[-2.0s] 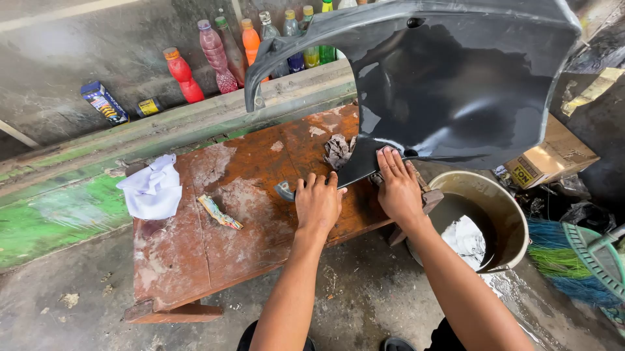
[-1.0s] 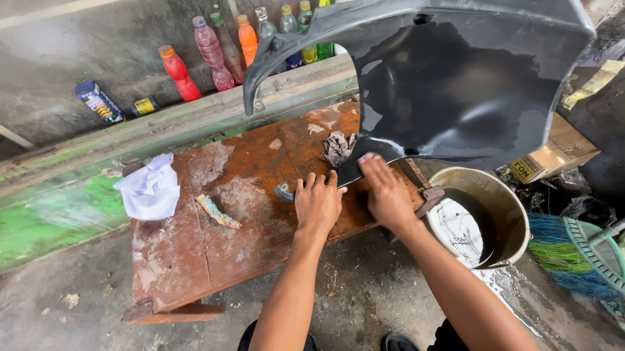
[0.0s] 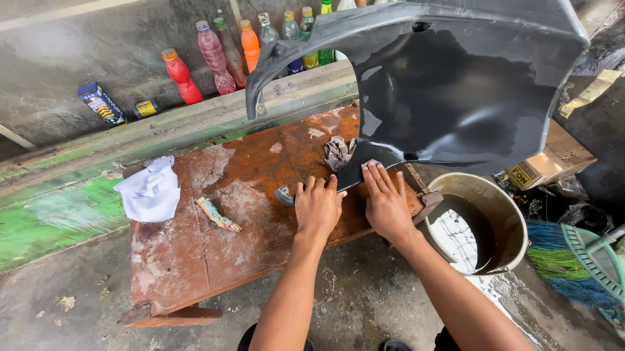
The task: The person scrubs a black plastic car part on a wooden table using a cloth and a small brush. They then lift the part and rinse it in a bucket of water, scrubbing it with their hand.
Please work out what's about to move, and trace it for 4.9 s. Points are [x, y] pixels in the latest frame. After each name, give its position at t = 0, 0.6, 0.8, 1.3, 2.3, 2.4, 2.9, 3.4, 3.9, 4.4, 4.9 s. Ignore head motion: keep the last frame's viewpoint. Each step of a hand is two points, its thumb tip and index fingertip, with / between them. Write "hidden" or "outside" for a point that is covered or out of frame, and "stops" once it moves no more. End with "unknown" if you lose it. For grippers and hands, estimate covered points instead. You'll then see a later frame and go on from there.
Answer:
small pale scrubbing cloth: [371, 165] [373, 164] [383, 153] [387, 152] [372, 159] [386, 150] [383, 154] [374, 160] [365, 164] [369, 163] [373, 163]
right hand: [372, 202]/[365, 167] [369, 185]/[365, 165] [374, 178]/[376, 155] [379, 176]/[381, 153] [365, 179]/[364, 159] [377, 171]/[379, 150] [376, 174]/[376, 154] [367, 181]/[367, 161] [361, 185]/[358, 165] [364, 185]/[362, 164] [368, 185]/[366, 165]

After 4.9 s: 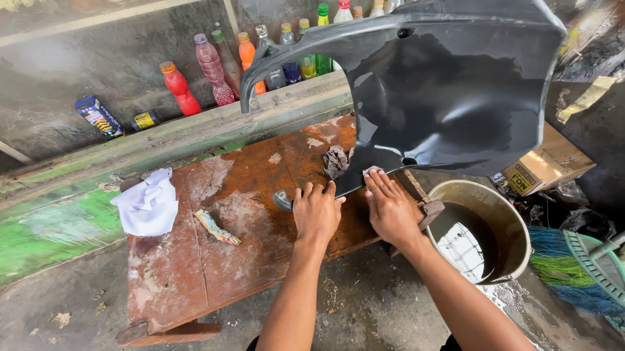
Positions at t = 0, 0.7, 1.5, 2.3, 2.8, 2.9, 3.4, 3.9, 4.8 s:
black plastic body panel: [444, 94] [460, 101] [453, 97] [460, 100] [460, 99] [461, 100] [459, 100] [457, 98] [452, 96]
small pale scrubbing cloth: [372, 172] [372, 164] [351, 172] [357, 161] [351, 167] [361, 156] [356, 162] [352, 170] [352, 169]
right hand: [367, 194]/[365, 174] [370, 185]/[366, 166] [350, 194]/[345, 176] [358, 182]/[353, 164] [354, 188]/[347, 173] [360, 180]/[355, 160] [357, 182]/[351, 165] [354, 190]/[348, 177] [355, 192]/[347, 174]

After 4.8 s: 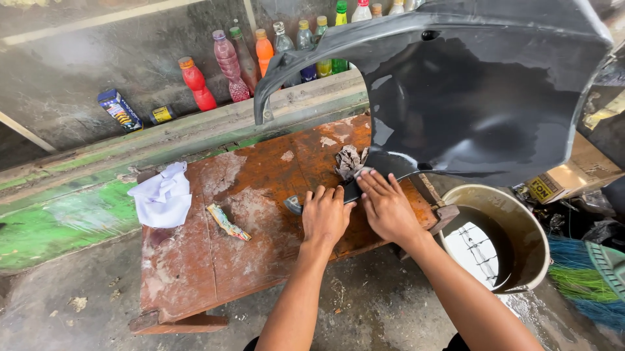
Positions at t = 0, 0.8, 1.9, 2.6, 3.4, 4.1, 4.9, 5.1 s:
small pale scrubbing cloth: [363, 173] [368, 170] [375, 170] [381, 164] [366, 182] [381, 170] [400, 163] [378, 175]
right hand: [365, 197]/[358, 178] [368, 193]/[362, 175] [370, 191]/[369, 173] [375, 189]/[375, 167] [365, 206]/[362, 186] [381, 191]/[375, 172] [395, 187]/[393, 165] [375, 199]/[371, 178]

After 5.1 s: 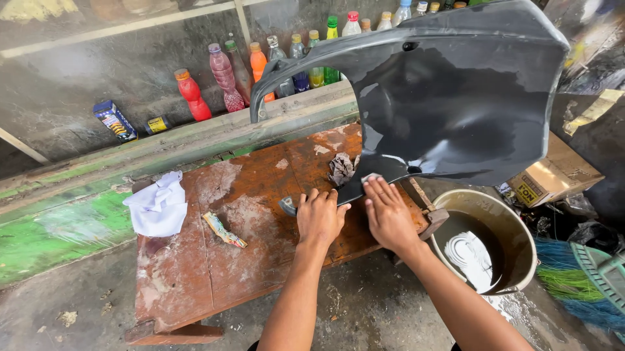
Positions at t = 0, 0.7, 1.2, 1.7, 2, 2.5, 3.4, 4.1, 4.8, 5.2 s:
black plastic body panel: [450, 103] [456, 107] [453, 106] [450, 105] [464, 113] [457, 110] [453, 105] [454, 107] [461, 110] [454, 108]
small pale scrubbing cloth: [370, 178] [366, 183] [368, 181] [377, 176] [370, 180] [362, 184] [388, 171] [357, 183] stops
right hand: [368, 202]/[364, 181] [365, 206]/[359, 187] [364, 204]/[361, 184] [372, 196]/[369, 178] [372, 200]/[365, 184] [365, 206]/[357, 187] [381, 192]/[380, 170] [358, 204]/[350, 187] [360, 200]/[352, 184] [355, 204]/[347, 188]

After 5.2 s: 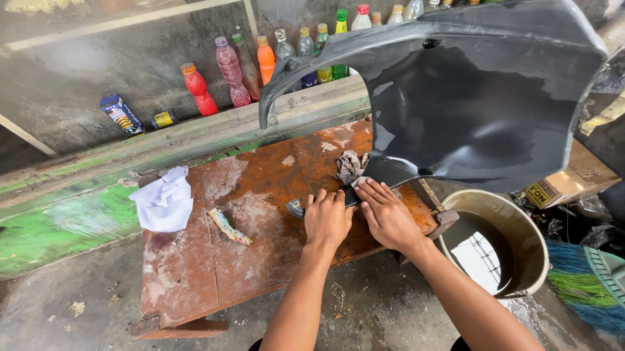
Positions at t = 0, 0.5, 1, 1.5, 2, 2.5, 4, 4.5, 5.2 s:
black plastic body panel: [468, 105] [467, 104] [467, 104] [473, 107] [472, 107] [475, 109] [466, 103] [466, 102] [453, 98]
small pale scrubbing cloth: [361, 182] [367, 169] [368, 169] [378, 165] [388, 161] [387, 164] [382, 178] [378, 180] [386, 194]
left hand: [350, 208]/[339, 193] [350, 209]/[338, 194] [350, 209]/[338, 194] [351, 209]/[338, 194] [352, 209]/[339, 194] [350, 210]/[339, 194] [350, 208]/[338, 192] [349, 207]/[337, 192] [344, 206]/[356, 188]
right hand: [363, 204]/[355, 188] [366, 191]/[360, 174] [367, 193]/[362, 173] [376, 190]/[370, 169] [385, 190]/[383, 165] [387, 191]/[382, 168] [378, 204]/[375, 180] [373, 207]/[370, 183] [384, 200]/[379, 174]

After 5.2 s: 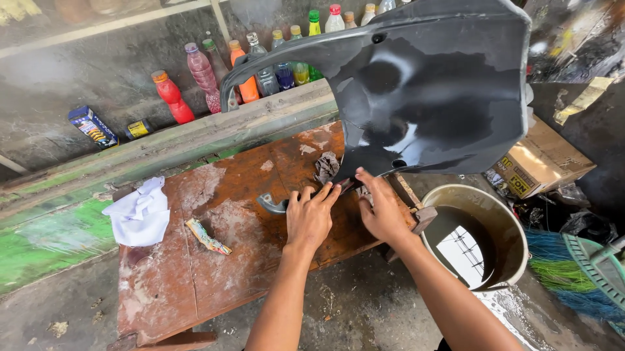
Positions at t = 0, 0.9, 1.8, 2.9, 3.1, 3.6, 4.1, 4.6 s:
black plastic body panel: [425, 96] [456, 123] [462, 135] [448, 143] [447, 141] [446, 133] [443, 133] [443, 138]
left hand: [325, 207]/[336, 188] [315, 204]/[328, 187] [332, 192]/[329, 187] [338, 206]/[328, 192] [341, 208]/[329, 194] [344, 211]/[318, 197] [348, 214]/[318, 199] [339, 217]/[318, 201]
right hand: [363, 199]/[357, 174] [357, 199]/[351, 171] [360, 199]/[348, 177] [360, 200]/[349, 182] [362, 199]/[351, 182] [356, 205]/[351, 181] [353, 206]/[346, 181] [343, 202]/[335, 176]

